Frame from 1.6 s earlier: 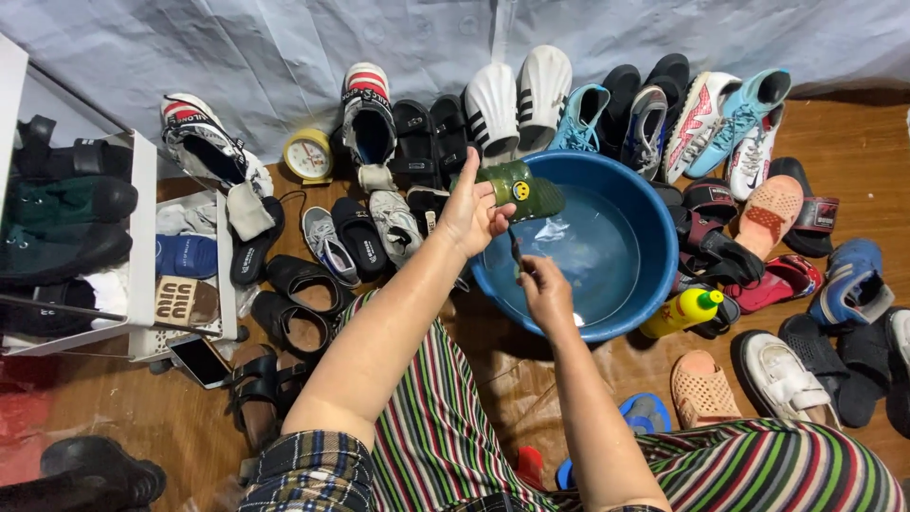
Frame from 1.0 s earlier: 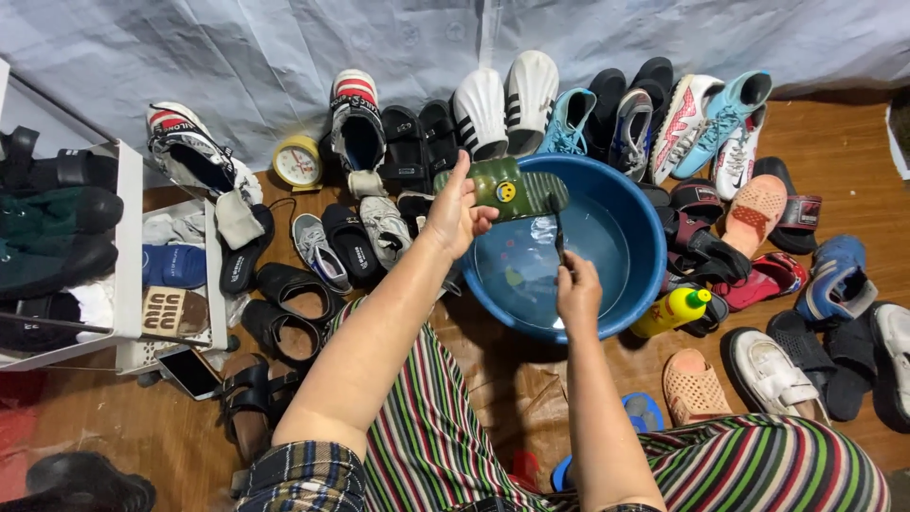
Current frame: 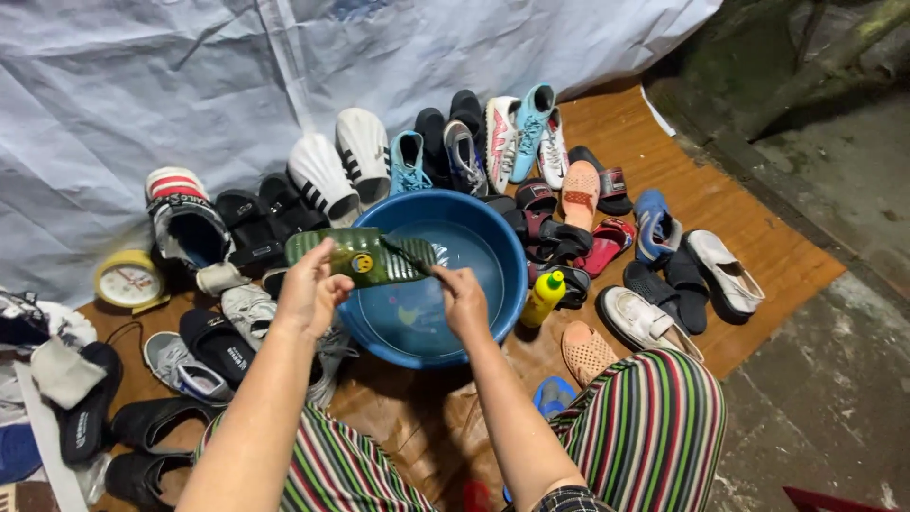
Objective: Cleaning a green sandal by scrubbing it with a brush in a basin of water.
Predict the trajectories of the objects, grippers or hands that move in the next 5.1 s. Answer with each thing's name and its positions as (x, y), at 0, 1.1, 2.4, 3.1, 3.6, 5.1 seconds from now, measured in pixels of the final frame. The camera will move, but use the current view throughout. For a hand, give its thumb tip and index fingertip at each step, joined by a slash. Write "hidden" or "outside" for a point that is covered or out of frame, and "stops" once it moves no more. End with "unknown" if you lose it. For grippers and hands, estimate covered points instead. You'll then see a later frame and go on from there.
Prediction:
green slide sandal with smiley badge: (358, 257) (350, 256) (372, 257) (415, 286) stops
dark toothbrush: (417, 262) (434, 272) (377, 286) (378, 300) (388, 305) (374, 302)
left hand: (330, 239)/(329, 253) (325, 238)/(321, 255) (392, 261)/(387, 265) (385, 283)/(387, 283) (391, 322)/(378, 320) (365, 301)/(367, 302)
right hand: (443, 285)/(431, 270) (447, 295)/(439, 280) (391, 309)/(387, 294) (451, 273)/(435, 279) stops

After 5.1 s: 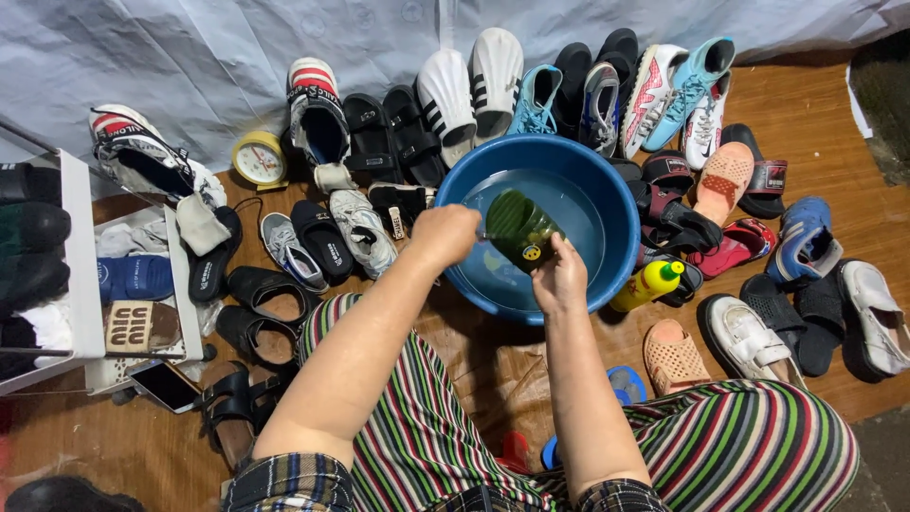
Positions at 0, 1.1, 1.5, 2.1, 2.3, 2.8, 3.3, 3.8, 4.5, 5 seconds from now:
green slide sandal with smiley badge: (525, 233) (530, 236) (530, 235) (533, 232) (533, 236) (529, 234) (527, 232) (530, 232) (567, 234) (572, 239)
dark toothbrush: (476, 236) (476, 242) (478, 239) (475, 216) (478, 239) (489, 221) (487, 212) (482, 227) (475, 235) (494, 271)
left hand: (468, 232)/(469, 233) (469, 241)/(470, 239) (468, 235)/(464, 241) (462, 219)/(460, 219) (468, 233)/(467, 240) (476, 220)/(474, 223) (474, 216)/(470, 216) (465, 223)/(468, 230) (456, 230)/(458, 241) (481, 256)/(481, 265)
right hand: (558, 230)/(551, 231) (558, 232)/(553, 230) (561, 234)/(557, 231) (563, 233)/(561, 232) (561, 234)/(560, 236) (557, 232)/(556, 232) (558, 229)/(555, 230) (558, 231)/(559, 236) (604, 227)/(589, 226) (603, 234)/(594, 232)

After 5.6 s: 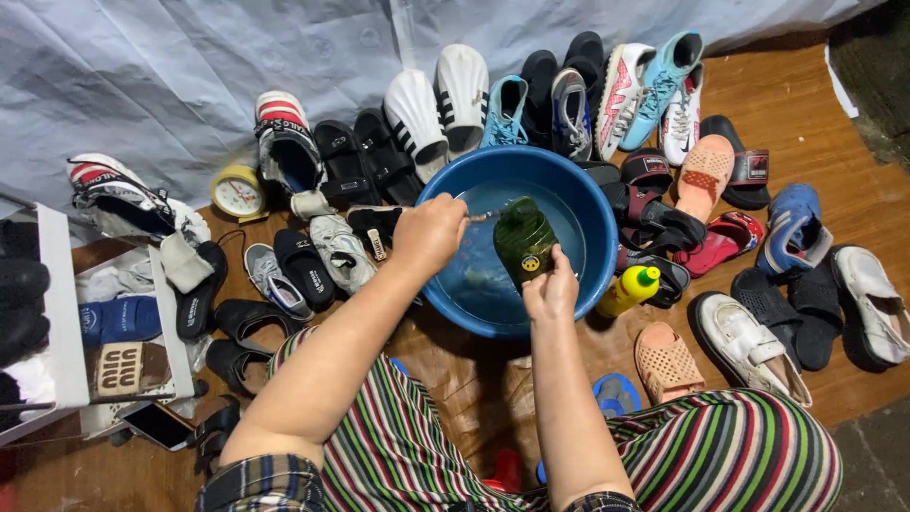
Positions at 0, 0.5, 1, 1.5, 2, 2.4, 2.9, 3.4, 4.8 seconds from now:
green slide sandal with smiley badge: (526, 246) (520, 242) (509, 244) (507, 243) (502, 247) (463, 232) (483, 242) (488, 255) (477, 213)
dark toothbrush: (473, 219) (470, 219) (466, 224) (462, 228) (461, 214) (519, 242) (524, 253) (528, 250) (529, 243)
left hand: (462, 220)/(458, 220) (456, 213)/(456, 221) (463, 232)/(461, 240) (446, 221)/(447, 225) (444, 222)/(439, 226) (492, 255)/(495, 253) (484, 245)/(473, 229) (488, 222)/(476, 242) (462, 201)/(443, 201)
right hand: (556, 236)/(550, 237) (548, 228)/(544, 232) (540, 235)/(533, 240) (537, 234)/(533, 238) (538, 235)/(529, 244) (503, 241)/(495, 250) (514, 248)/(508, 237) (515, 255)/(514, 243) (534, 258)/(531, 241)

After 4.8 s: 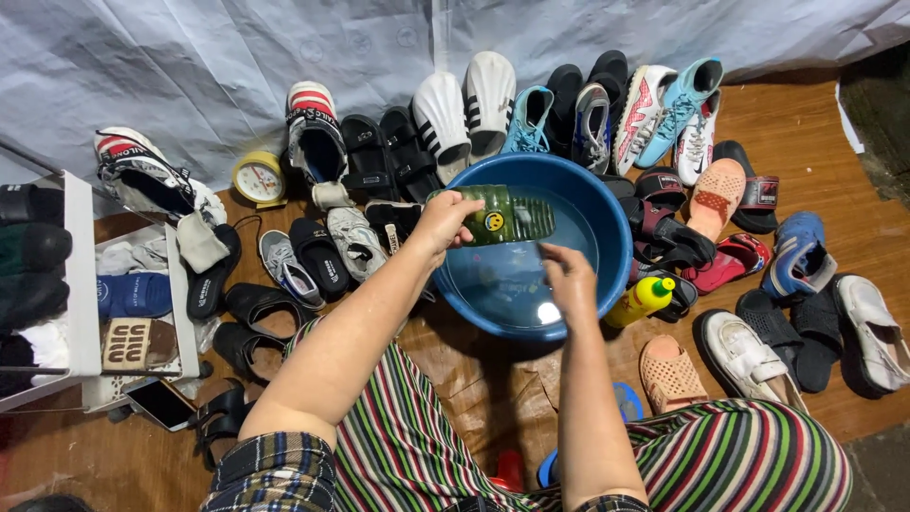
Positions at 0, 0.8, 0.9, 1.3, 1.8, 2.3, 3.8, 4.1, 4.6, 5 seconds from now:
dark toothbrush: (542, 249) (537, 254) (527, 254) (531, 256) (557, 248) (559, 246) (547, 249) (551, 253) (561, 238) (528, 226)
left hand: (480, 202)/(460, 202) (473, 195)/(456, 192) (473, 194)/(455, 192) (473, 195)/(456, 193) (477, 198)/(463, 196) (482, 199)/(470, 201) (474, 193)/(462, 196) (467, 190)/(454, 191) (466, 188)/(457, 192) (474, 178)/(471, 203)
right hand: (546, 264)/(543, 247) (541, 263)/(542, 253) (534, 265)/(534, 255) (535, 264)/(534, 253) (564, 260)/(561, 252) (561, 260)/(560, 248) (552, 273)/(548, 249) (561, 275)/(556, 253) (566, 268)/(564, 244) (543, 262)/(534, 236)

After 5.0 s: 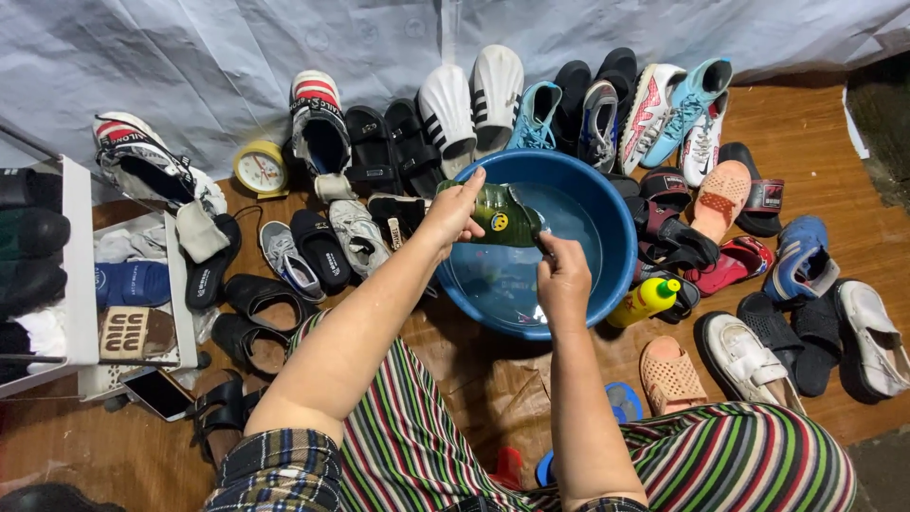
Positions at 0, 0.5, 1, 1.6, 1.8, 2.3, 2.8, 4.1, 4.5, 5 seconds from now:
green slide sandal with smiley badge: (492, 216) (495, 223) (500, 229) (505, 218) (502, 218) (505, 216) (503, 221) (509, 219) (494, 215) (501, 199)
dark toothbrush: (533, 223) (523, 241) (524, 239) (532, 238) (537, 234) (549, 233) (541, 232) (541, 248) (540, 244) (535, 242)
left hand: (481, 173)/(476, 198) (483, 175)/(480, 202) (498, 176)/(487, 210) (507, 186)/(506, 204) (511, 188)/(509, 210) (520, 203)/(514, 220) (500, 173)/(492, 191) (513, 215)/(492, 220) (500, 181)/(487, 207) (505, 157)/(504, 191)
right hand: (547, 259)/(540, 233) (537, 267)/(526, 241) (536, 265)/(526, 240) (545, 266)/(534, 242) (553, 263)/(542, 238) (567, 264)/(555, 242) (553, 262)/(543, 234) (554, 269)/(544, 247) (553, 262)/(544, 238) (546, 266)/(540, 244)

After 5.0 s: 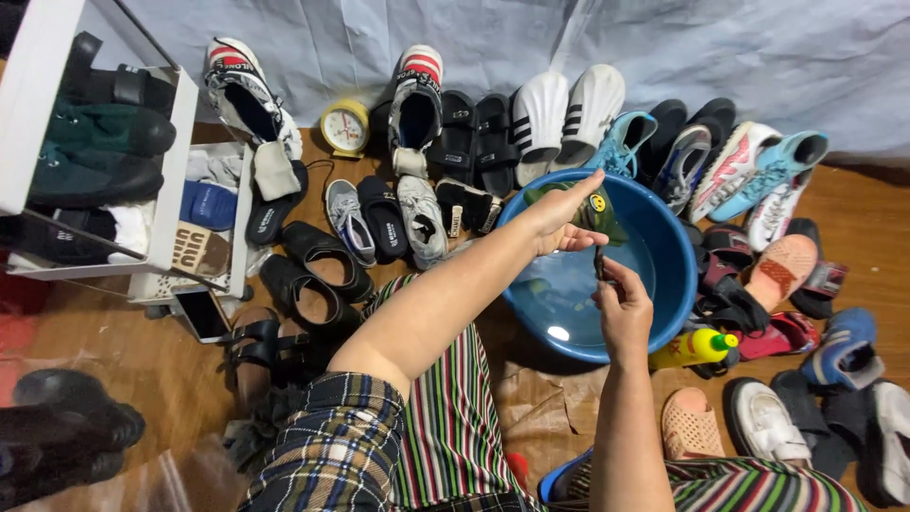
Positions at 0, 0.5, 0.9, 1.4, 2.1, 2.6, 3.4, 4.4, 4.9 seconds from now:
green slide sandal with smiley badge: (583, 209) (608, 191) (621, 193) (561, 198) (555, 203) (552, 211) (545, 196) (550, 200) (544, 195)
dark toothbrush: (599, 259) (647, 252) (646, 259) (601, 225) (595, 232) (579, 237) (557, 243) (557, 258) (570, 251)
left hand: (607, 169)/(583, 203) (626, 145)/(613, 179) (645, 148)/(625, 185) (574, 162)/(556, 188) (553, 173)/(536, 188) (559, 182)/(539, 195) (541, 143)/(536, 187) (524, 143)/(546, 196) (534, 145)/(541, 189)
right hand: (604, 285)/(604, 262) (642, 280)/(651, 256) (641, 279)/(653, 257) (613, 258)/(610, 234) (594, 260)/(598, 237) (584, 262)/(580, 237) (562, 272)/(564, 251) (549, 280)/(549, 269) (561, 276)/(561, 265)

